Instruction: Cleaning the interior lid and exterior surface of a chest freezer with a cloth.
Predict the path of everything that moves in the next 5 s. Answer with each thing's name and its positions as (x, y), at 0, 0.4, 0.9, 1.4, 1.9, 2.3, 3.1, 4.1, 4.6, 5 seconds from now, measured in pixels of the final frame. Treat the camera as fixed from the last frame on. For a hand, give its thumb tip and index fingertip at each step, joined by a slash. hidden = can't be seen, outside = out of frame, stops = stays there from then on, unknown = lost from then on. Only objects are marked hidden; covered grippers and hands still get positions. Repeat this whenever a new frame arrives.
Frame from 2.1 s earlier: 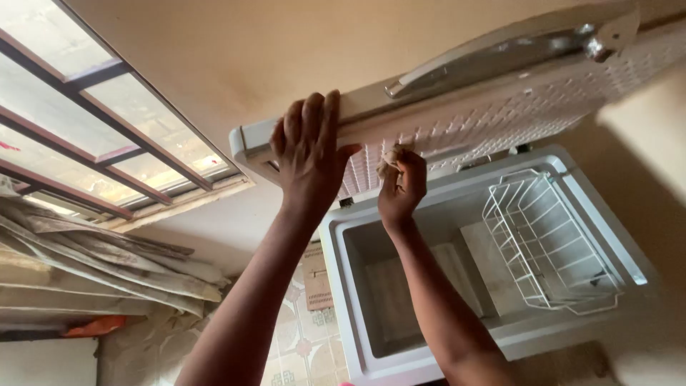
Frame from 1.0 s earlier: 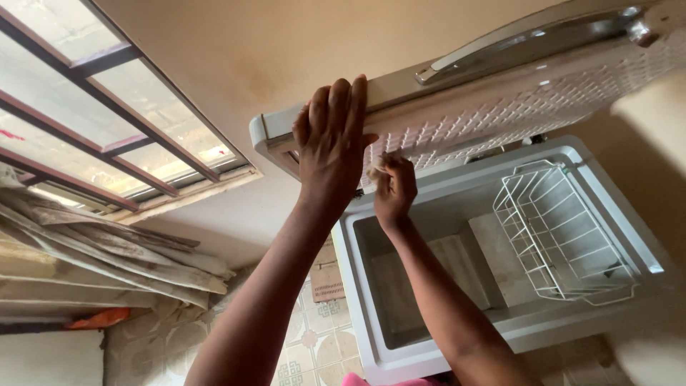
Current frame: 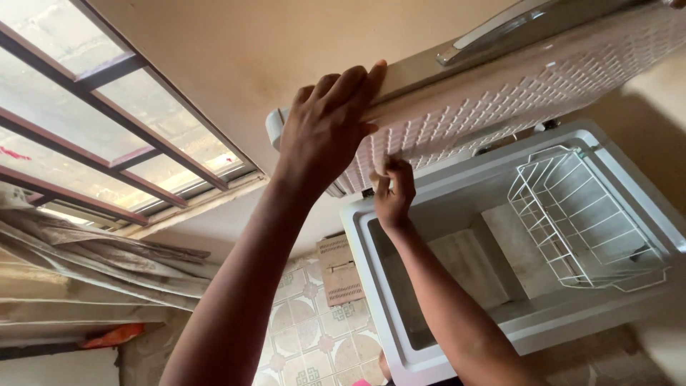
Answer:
small beige cloth: (379, 175) (372, 144) (360, 174) (362, 184) hidden hidden hidden hidden hidden hidden
left hand: (377, 132)/(382, 61) (362, 122)/(375, 68) (376, 131)/(382, 64) (377, 126)/(378, 61) (379, 124)/(382, 58) (380, 124)/(384, 60) (379, 124)/(380, 59) (375, 122)/(376, 62) (381, 114)/(380, 62) (381, 124)/(383, 59)
right hand: (384, 169)/(385, 168) (369, 153)/(368, 147) (355, 167)/(355, 163) (356, 174)/(356, 167) (353, 188)/(354, 187) (343, 177)/(346, 179) (350, 187)/(348, 187) (340, 201)/(349, 194) (337, 200)/(346, 194) (322, 186)/(333, 175)

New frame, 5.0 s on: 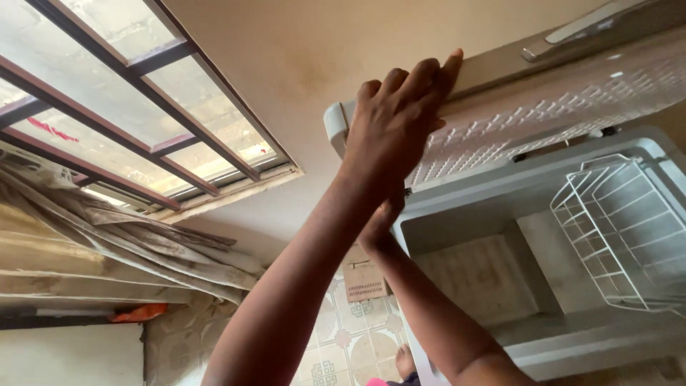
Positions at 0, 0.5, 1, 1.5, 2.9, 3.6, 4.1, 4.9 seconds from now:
small beige cloth: hidden hidden (357, 164) (401, 165) (401, 198) (399, 194) (414, 174) (396, 203)
left hand: (442, 121)/(457, 50) (437, 122)/(456, 54) (440, 86)/(443, 56) (436, 138)/(433, 80) (405, 171)/(433, 141) (373, 205)/(393, 177) stops
right hand: (360, 183)/(372, 172) (369, 199)/(367, 191) (347, 160)/(352, 156) (395, 172)/(394, 174) (398, 191)/(405, 191) (402, 193)/(408, 188) (402, 178)/(416, 170) (407, 193)/(411, 187)

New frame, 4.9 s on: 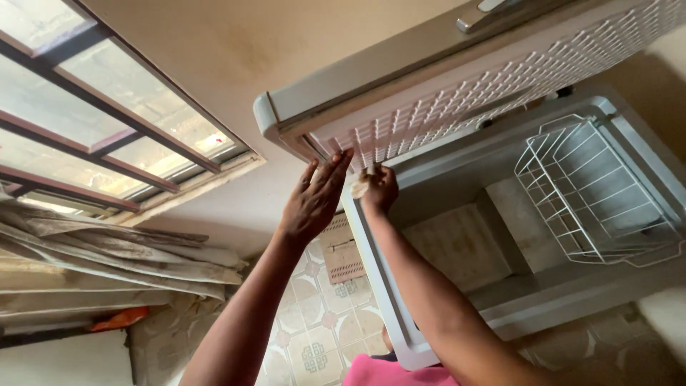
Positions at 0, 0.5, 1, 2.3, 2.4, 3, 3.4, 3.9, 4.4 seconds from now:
small beige cloth: (362, 184) (364, 173) (374, 134) (383, 162) (383, 159) (405, 125) (406, 153) (401, 157) (426, 105)
left hand: (334, 190)/(345, 160) (330, 189)/(341, 157) (332, 187)/(341, 157) (357, 188)/(368, 157) (357, 189)/(368, 159) (357, 191)/(365, 160) (357, 188)/(366, 155) (357, 190)/(367, 157) (359, 190)/(367, 161)
right hand: (372, 173)/(375, 167) (370, 165)/(373, 164) (367, 140)/(371, 133) (390, 155)/(394, 153) (390, 153)/(396, 150) (400, 138)/(399, 129) (406, 153)/(407, 151) (407, 154)/(409, 148) (416, 112)/(424, 106)

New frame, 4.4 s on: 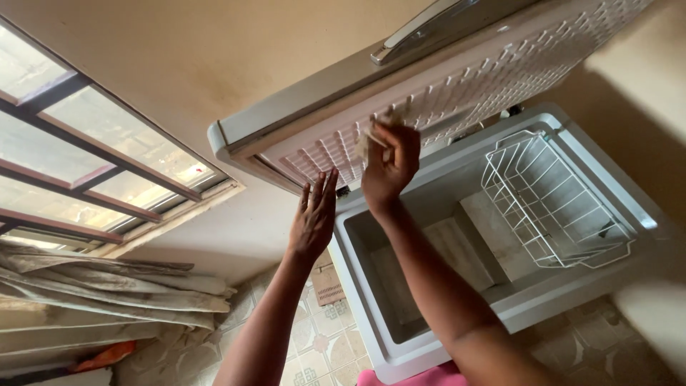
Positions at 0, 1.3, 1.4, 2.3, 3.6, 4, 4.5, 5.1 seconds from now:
small beige cloth: (381, 125) (377, 175) (378, 174) (394, 172) (396, 198) (377, 294) outside outside
left hand: (330, 206)/(335, 179) (329, 212)/(334, 181) (329, 213)/(334, 181) (333, 219)/(334, 186) (399, 226)/(359, 197) (384, 318)/(356, 297) outside outside
right hand: (372, 132)/(378, 126) (382, 163)/(384, 168) (384, 164)/(386, 163) (400, 166)/(399, 160) (404, 191)/(398, 191) (378, 278)/(375, 280) outside outside

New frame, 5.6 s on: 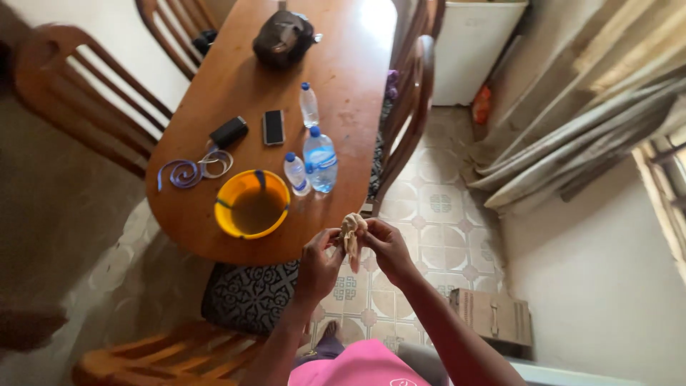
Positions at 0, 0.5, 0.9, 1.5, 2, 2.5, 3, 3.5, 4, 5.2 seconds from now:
small beige cloth: (353, 234) (245, 229) (213, 249) (221, 254) (229, 262) (230, 255) (235, 253) (239, 257) (232, 255) hidden
left hand: (346, 243)/(344, 233) (242, 241)/(239, 228) (203, 259)/(199, 247) (220, 269)/(202, 249) (223, 268)/(219, 262) (222, 259)/(214, 246) (227, 254)/(226, 246) (229, 245)/(241, 250) (229, 246)/(238, 250) (237, 254)/(247, 257)
right hand: (360, 231)/(353, 228) (257, 227)/(254, 226) (227, 244)/(224, 243) (232, 254)/(227, 247) (233, 255)/(238, 260) (228, 254)/(235, 246) (233, 257)/(233, 247) (233, 240)/(221, 246) (231, 248)/(224, 253) (223, 270)/(223, 268)

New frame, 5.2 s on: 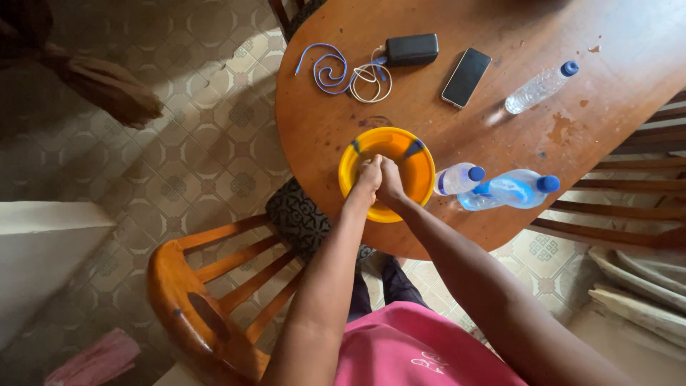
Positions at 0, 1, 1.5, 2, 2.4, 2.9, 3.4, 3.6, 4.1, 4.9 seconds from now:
small beige cloth: hidden (394, 147) (396, 145) (391, 154) (465, 167) outside outside outside outside outside
left hand: (378, 154)/(384, 158) (385, 135)/(384, 136) (384, 133)/(380, 142) (399, 134)/(389, 138) (470, 167)/(471, 157) outside outside outside outside unknown
right hand: (367, 171)/(366, 168) (398, 148)/(399, 140) (407, 141)/(407, 137) (404, 154)/(402, 137) (470, 170)/(475, 163) outside outside outside outside outside

